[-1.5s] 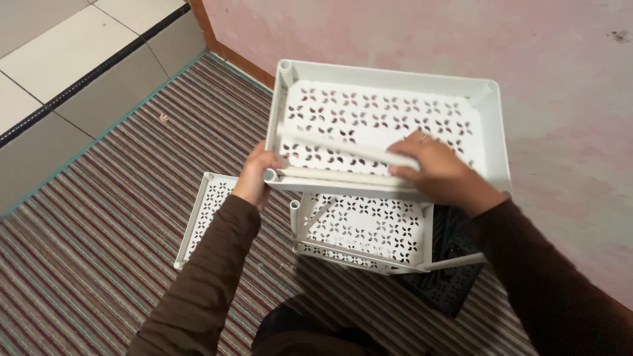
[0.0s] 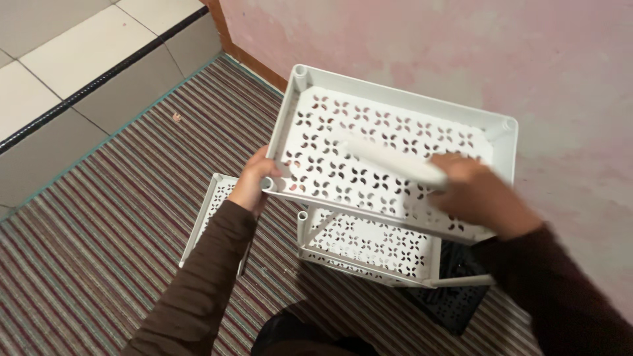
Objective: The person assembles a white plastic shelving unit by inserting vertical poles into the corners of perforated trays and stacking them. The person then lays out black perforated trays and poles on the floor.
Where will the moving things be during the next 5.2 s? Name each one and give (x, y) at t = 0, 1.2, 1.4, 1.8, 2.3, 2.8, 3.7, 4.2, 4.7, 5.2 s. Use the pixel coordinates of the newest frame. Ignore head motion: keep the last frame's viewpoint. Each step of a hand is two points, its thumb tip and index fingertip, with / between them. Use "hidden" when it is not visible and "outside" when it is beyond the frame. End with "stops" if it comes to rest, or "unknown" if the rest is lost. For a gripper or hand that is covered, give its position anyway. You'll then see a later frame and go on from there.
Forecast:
white perforated tray: (388, 153) (411, 179) (411, 181) (408, 180) (407, 190) (417, 192) (407, 181) (405, 179) (404, 182) (408, 195)
white plastic pole: (405, 166) (556, 212) (560, 212) (560, 212) (554, 229) (561, 228) (578, 154) (540, 137) (549, 135) (546, 206)
left hand: (274, 171)/(286, 150) (308, 178)/(319, 166) (307, 179)/(319, 170) (305, 182)/(317, 172) (307, 184)/(316, 176) (312, 197)/(316, 174) (310, 98)/(316, 107) (325, 91)/(324, 104) (330, 94)/(325, 104) (324, 137)/(316, 147)
right hand: (427, 193)/(423, 178) (529, 241)/(529, 230) (529, 239)/(529, 229) (523, 239)/(525, 234) (519, 246)/(519, 240) (525, 247)/(526, 240) (544, 158)/(538, 169) (514, 146)/(510, 159) (513, 148)/(510, 159) (505, 222)/(529, 226)

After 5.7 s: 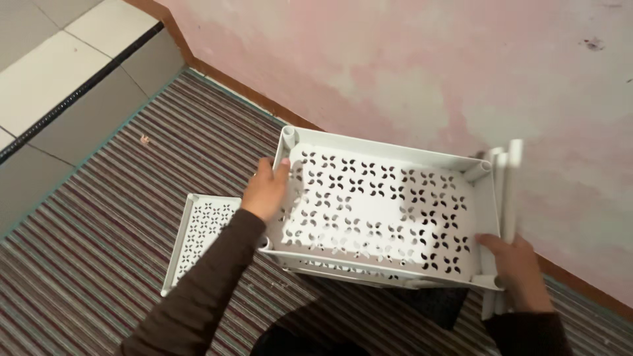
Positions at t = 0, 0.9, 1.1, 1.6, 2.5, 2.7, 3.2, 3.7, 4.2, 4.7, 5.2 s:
white perforated tray: (378, 208) (344, 155) (347, 153) (351, 150) (349, 146) (348, 143) (348, 142) (334, 166) stops
white plastic pole: (509, 218) (482, 183) (485, 180) (449, 110) (457, 144) (455, 139) (452, 136) (435, 196) (627, 166) (591, 193) (578, 194)
white plastic pole: hidden hidden hidden hidden hidden hidden hidden (399, 174) (401, 160) (411, 189) (406, 183)
white plastic pole: hidden hidden hidden hidden hidden hidden hidden (347, 124) (365, 133) (382, 166) (376, 154)
left hand: (286, 166)/(275, 173) (241, 120)/(247, 140) (250, 116)/(254, 129) (279, 100)/(264, 75) (274, 133)/(253, 104) (276, 133)/(252, 105) (279, 130)/(259, 102) (395, 150)/(405, 144) (405, 148)/(407, 143) (417, 177)/(421, 171) (410, 175)/(413, 172)
right hand: (481, 237)/(489, 236) (442, 189)/(448, 186) (448, 181)/(459, 176) (439, 118)/(441, 109) (439, 162)/(450, 140) (436, 164)/(448, 141) (447, 139)/(447, 129) (374, 182)/(360, 152) (500, 134)/(471, 175) (477, 166)/(473, 191) (482, 183)/(478, 197)

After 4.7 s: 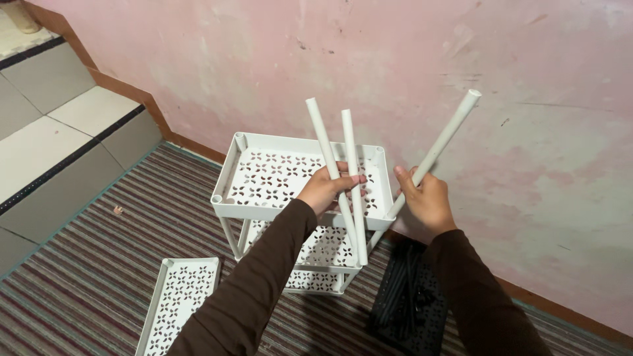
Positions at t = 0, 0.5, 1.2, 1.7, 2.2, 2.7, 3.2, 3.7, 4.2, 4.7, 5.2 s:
white plastic pole: (433, 153) (439, 163) (412, 156) stops
white plastic pole: (355, 188) (353, 186) (299, 157) (299, 122) (380, 94) (421, 49) (415, 62) (418, 82) (402, 95) (401, 102) (377, 90)
white plastic pole: (333, 173) (328, 167) (256, 152) (202, 145) (257, 134) (294, 127) (297, 135) (301, 136) (308, 137) (308, 140) (270, 108)
left hand: (357, 177)/(361, 175) (354, 179)/(357, 179) (294, 160)/(300, 155) (240, 147)/(247, 140) (292, 141)/(296, 137) (320, 142)/(324, 140) (318, 147)/(321, 145) (323, 149)/(326, 146) (327, 147)/(330, 147) (328, 148)/(331, 147) (299, 119)/(304, 119)
right hand: (397, 169)/(401, 190) (408, 185)/(409, 197) (305, 212)/(307, 206) (277, 179)/(281, 173) (342, 137)/(351, 129) (397, 86)/(401, 81) (377, 110)/(383, 103) (382, 119)/(388, 114) (375, 132)/(381, 127) (376, 141)/(383, 136) (501, 81)/(496, 72)

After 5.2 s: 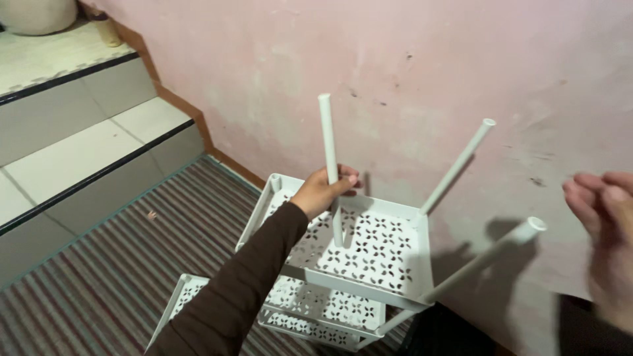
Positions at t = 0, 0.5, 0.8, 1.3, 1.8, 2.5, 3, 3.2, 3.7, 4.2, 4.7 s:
white perforated tray with corner caps: (183, 302) (183, 302) (183, 302) (183, 302) (183, 302) (183, 302) (183, 302) (183, 302) (181, 339) (183, 335) (128, 276)
white plastic pole: (331, 170) (303, 166) (314, 123) (304, 123) (293, 121) (288, 139) stops
left hand: (353, 177)/(357, 176) (328, 180)/(327, 175) (287, 178)/(282, 167) (279, 217)/(280, 204) (280, 215)/(282, 206) (269, 219)/(269, 206) (183, 287)/(182, 277) (166, 350)/(165, 339) outside outside (100, 350)/(91, 343)
right hand: (614, 190)/(604, 175) (297, 212)/(303, 208) (303, 163)/(303, 156) (297, 153)/(300, 150) (293, 159)/(298, 155) (285, 169)/(294, 155) (215, 267)/(224, 252) (229, 296)/(236, 285) (224, 335)/(233, 338) (221, 334)/(219, 333) (181, 274)/(179, 272)

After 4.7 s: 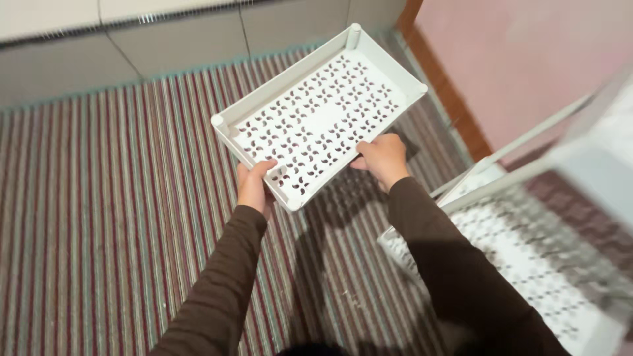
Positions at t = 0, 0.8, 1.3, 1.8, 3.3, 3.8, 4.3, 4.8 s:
white perforated tray with corner caps: (320, 119) outside outside outside outside outside outside hidden
left hand: (269, 169)/(259, 159) outside outside outside outside outside outside outside
right hand: (361, 147)/(356, 143) (616, 12)/(611, 1) (583, 50)/(556, 41) outside outside outside outside unknown

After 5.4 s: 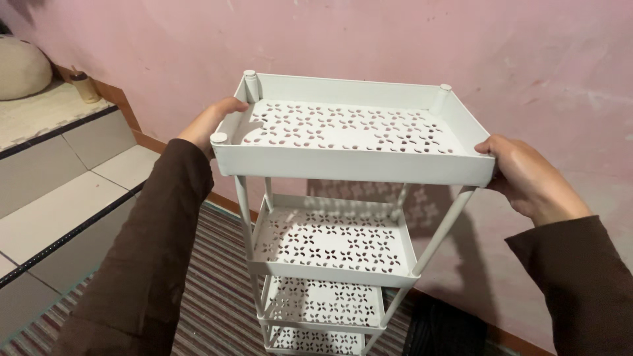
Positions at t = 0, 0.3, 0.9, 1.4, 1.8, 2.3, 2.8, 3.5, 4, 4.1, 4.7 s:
white perforated tray with corner caps: (348, 133) (352, 136) (355, 137) (357, 141) (361, 145) (357, 145) (364, 139) (358, 143) (364, 147) (366, 147) (369, 151)
left hand: (243, 101)/(253, 110) (248, 103)/(260, 114) (250, 100)/(264, 107) (254, 108)/(267, 114) (236, 93)/(272, 111) (225, 124)/(245, 162) (234, 115)/(248, 126) (266, 90)/(271, 96) (258, 88)/(269, 97) (254, 85)/(271, 94) (264, 107)/(276, 119)
right hand: (484, 142)/(471, 156) (479, 148)/(465, 161) (483, 153)/(469, 161) (484, 156)/(471, 165) (487, 159)/(475, 168) (488, 157)/(465, 164) (508, 128)/(479, 143) (434, 92)/(429, 108) (451, 94)/(441, 110) (451, 95)/(442, 110) (444, 93)/(436, 110)

